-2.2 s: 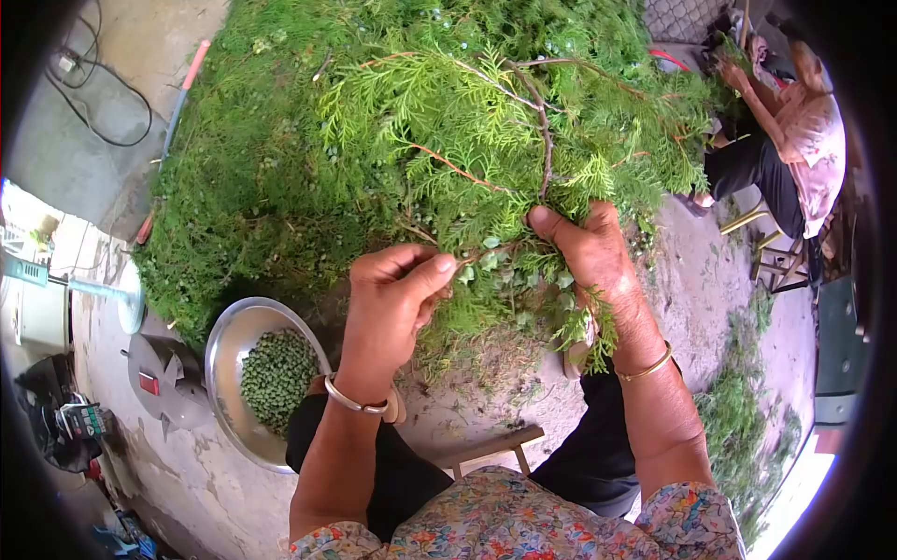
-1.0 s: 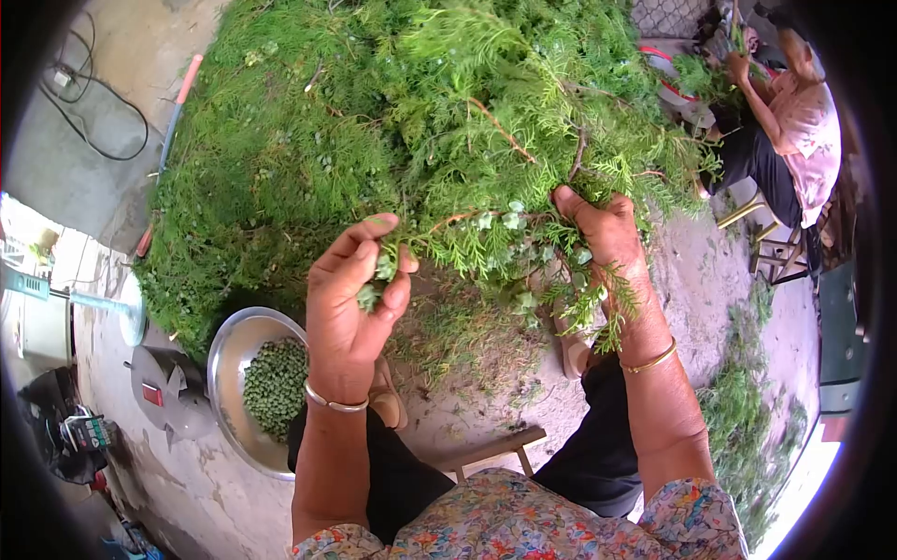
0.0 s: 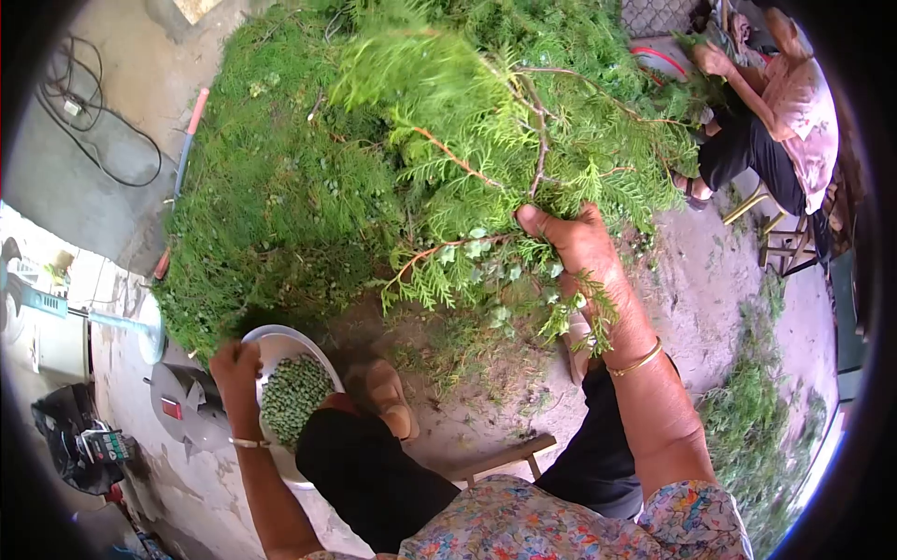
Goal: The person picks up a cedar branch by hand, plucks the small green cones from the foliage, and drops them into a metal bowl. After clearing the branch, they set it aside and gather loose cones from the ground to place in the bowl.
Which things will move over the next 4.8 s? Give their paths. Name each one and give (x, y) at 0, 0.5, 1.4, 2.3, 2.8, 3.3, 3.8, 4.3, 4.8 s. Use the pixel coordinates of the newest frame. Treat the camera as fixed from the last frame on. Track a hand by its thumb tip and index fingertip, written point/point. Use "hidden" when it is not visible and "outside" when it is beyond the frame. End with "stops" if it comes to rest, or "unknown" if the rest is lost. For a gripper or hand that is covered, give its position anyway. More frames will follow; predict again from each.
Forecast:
cedar branch: (521, 168) (493, 179) (486, 198) (504, 189) (475, 209) (491, 197) (477, 217) (504, 192) (509, 187)
left hand: (258, 346)/(256, 349) (297, 323)/(285, 301) (448, 284)/(446, 264) (404, 265)/(409, 254) (462, 287)/(449, 278) (450, 270)/(442, 277) (471, 293)/(462, 277) (370, 252)/(382, 236) (440, 272)/(441, 275)
right hand: (520, 209)/(527, 191) (491, 227)/(494, 217) (493, 237)/(497, 238) (499, 229)/(496, 216) (486, 254)/(488, 241) (499, 233)/(505, 228) (487, 254)/(496, 253) (507, 227)/(504, 219) (506, 224)/(504, 221)

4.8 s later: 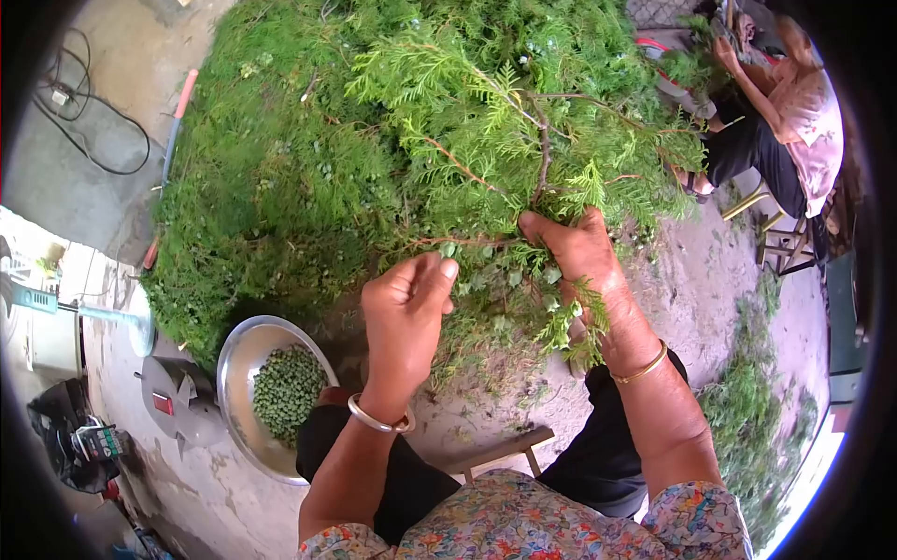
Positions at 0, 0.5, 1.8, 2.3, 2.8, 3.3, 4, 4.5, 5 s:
cedar branch: (526, 175) (529, 170) (498, 203) (533, 175) (549, 160) (520, 167) (539, 162) (491, 193) (505, 185)
left hand: (450, 267)/(450, 270) (467, 294)/(469, 295) (474, 294)/(464, 295) (392, 255)/(427, 250) (257, 353)/(245, 337) (496, 297)/(476, 288) (277, 263)/(256, 248) (481, 291)/(448, 257) (491, 281)/(463, 251)
right hand: (523, 216)/(518, 212) (531, 209)/(529, 207) (510, 241)/(521, 237) (547, 205)/(544, 216) (563, 185)/(554, 210) (529, 205)/(516, 217) (552, 192)/(531, 209) (500, 226)/(492, 239) (505, 231)/(496, 235)

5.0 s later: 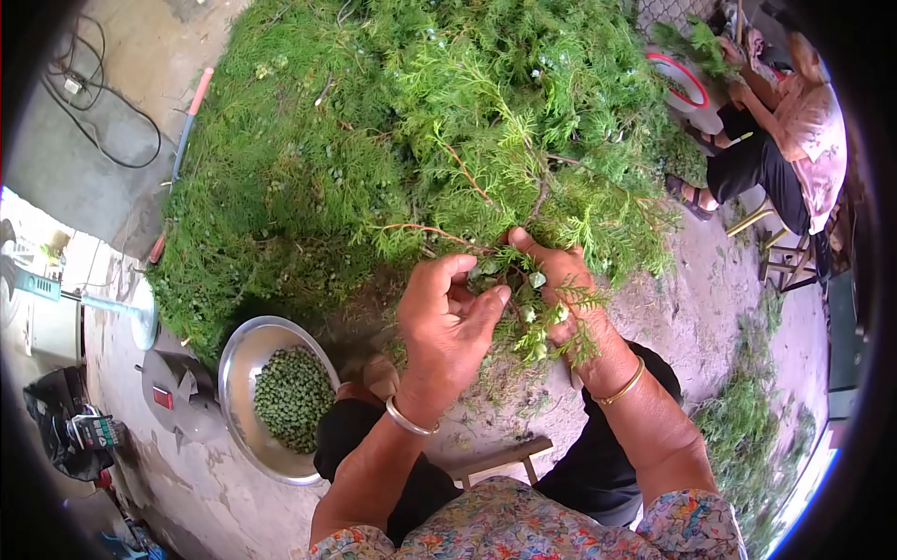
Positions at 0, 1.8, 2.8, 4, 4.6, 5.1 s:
cedar branch: (516, 199) (519, 205) (519, 209) (533, 197) (484, 220) (519, 196)
left hand: (499, 292)/(474, 261) (455, 264)/(458, 256) (483, 278)/(477, 275) (406, 259)/(423, 254) (449, 276)/(452, 266) (389, 292)/(383, 284)
right hand: (514, 244)/(504, 246) (501, 278)/(502, 249) (514, 275)/(509, 255) (549, 220)/(534, 226) (478, 278)/(493, 263) (520, 240)/(519, 233)

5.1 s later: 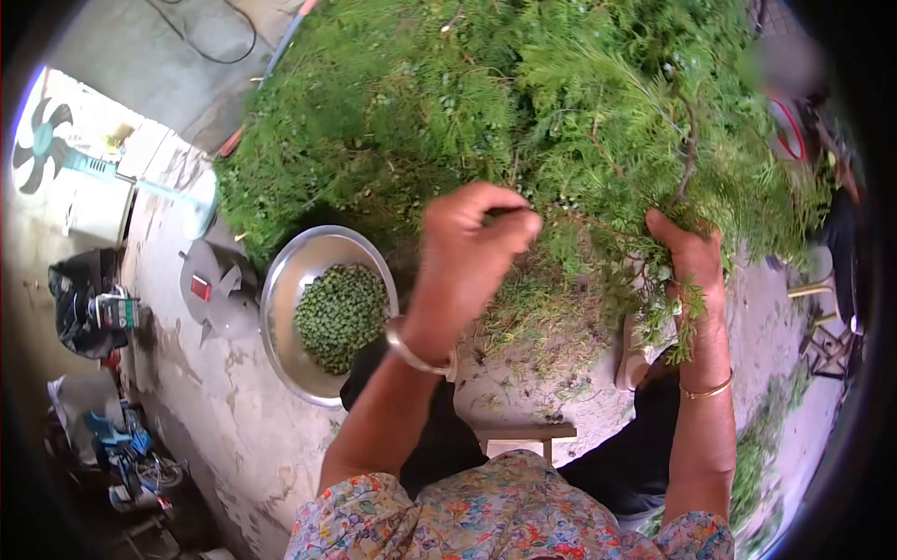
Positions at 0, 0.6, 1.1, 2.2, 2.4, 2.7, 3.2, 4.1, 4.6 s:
cedar branch: (662, 171) (676, 156) (684, 170) (671, 203) (668, 200) (677, 196) (677, 197) (698, 188) (706, 187)
left hand: (528, 219)/(522, 209) (414, 328)/(413, 304) (664, 434)/(654, 438) (626, 398)/(629, 393) (631, 386)/(635, 378) (622, 398)/(629, 385) (593, 418)/(602, 398) (439, 452)/(430, 413) (315, 521)/(272, 483)
right hand: (653, 212)/(652, 206) (674, 192)/(671, 194) (680, 202)/(677, 200) (670, 225)/(668, 209) (675, 208)/(666, 218) (675, 220)/(673, 215) (681, 218)/(663, 214) (697, 221)/(696, 195) (712, 204)/(698, 226)

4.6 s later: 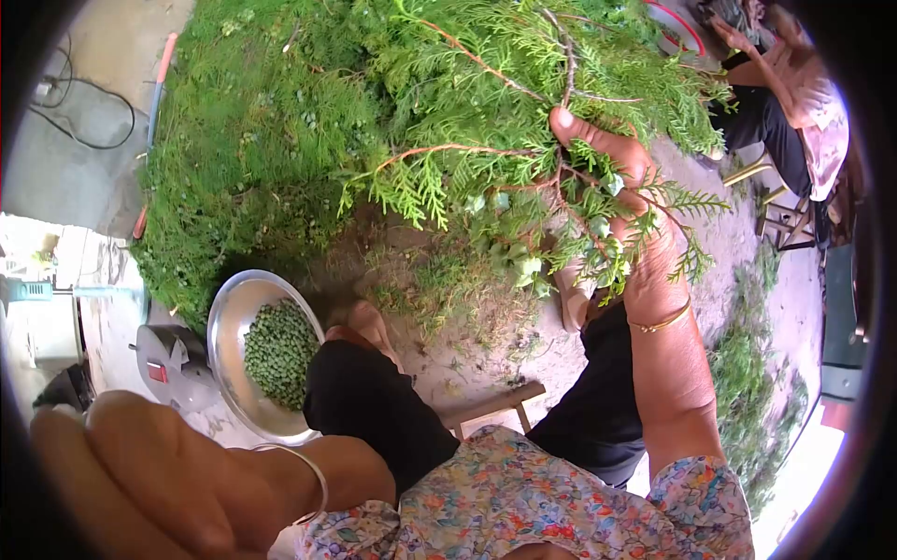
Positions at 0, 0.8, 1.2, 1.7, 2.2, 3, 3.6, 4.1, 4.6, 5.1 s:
cedar branch: (544, 105) (527, 110) (547, 75) (543, 89) (527, 86) (554, 76) (550, 79) (581, 73) (528, 94) (542, 88)
handful of small green cones: hidden hidden hidden hidden hidden hidden hidden (377, 214) (420, 214) (397, 215)
left hand: (136, 509)/(106, 479) (150, 534)/(122, 504) (371, 224)/(376, 198) (418, 153)/(418, 127) (439, 176)/(415, 144) (413, 210)/(422, 190) (398, 177)/(406, 173) (345, 168)/(401, 193) (422, 171)/(427, 174) (441, 192)/(426, 178)
right hand: (553, 120)/(552, 150) (546, 159)/(535, 124) (572, 88)/(563, 118) (581, 99)/(566, 127) (547, 96)/(537, 119) (568, 80)/(556, 118) (564, 89)/(562, 110) (592, 84)/(584, 109) (533, 118)/(534, 116) (553, 99)/(554, 115)

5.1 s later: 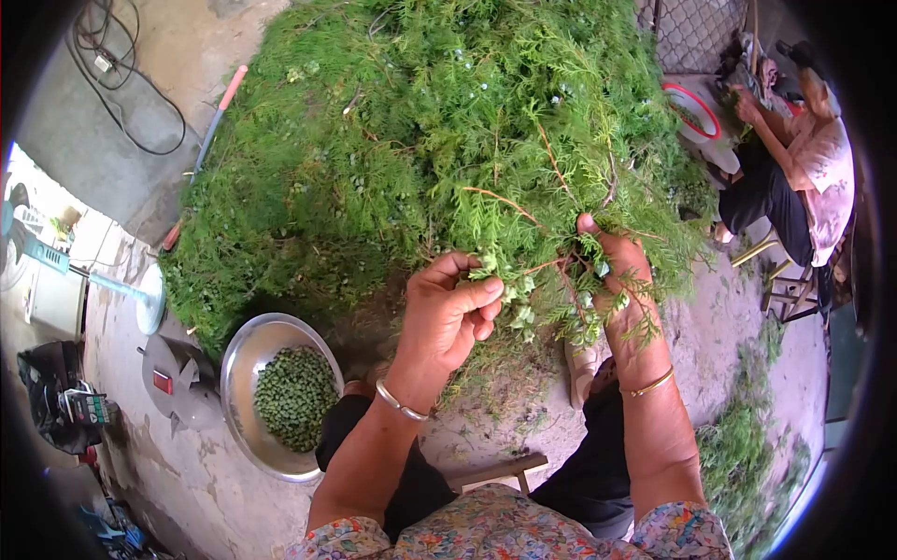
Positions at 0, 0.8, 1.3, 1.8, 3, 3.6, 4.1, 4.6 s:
cedar branch: (577, 199) (569, 209) (562, 219) (595, 204) (554, 226) (546, 233) (530, 232) (541, 221)
handful of small green cones: (456, 294) (427, 292) (371, 282) (321, 273) hidden hidden hidden hidden
left hand: (495, 281)/(483, 268) (439, 253)/(446, 255) (489, 298)/(486, 296) (310, 242)/(329, 238) (384, 506)/(400, 497) (238, 463)/(268, 452) (298, 330)/(317, 321) (488, 301)/(475, 293)
right hand: (586, 210)/(584, 222) (578, 221)/(580, 243) (578, 222)/(584, 239) (616, 217)/(610, 224) (616, 219)/(601, 214) (604, 223)/(589, 211) (577, 243)/(562, 239) (541, 245)/(546, 242)

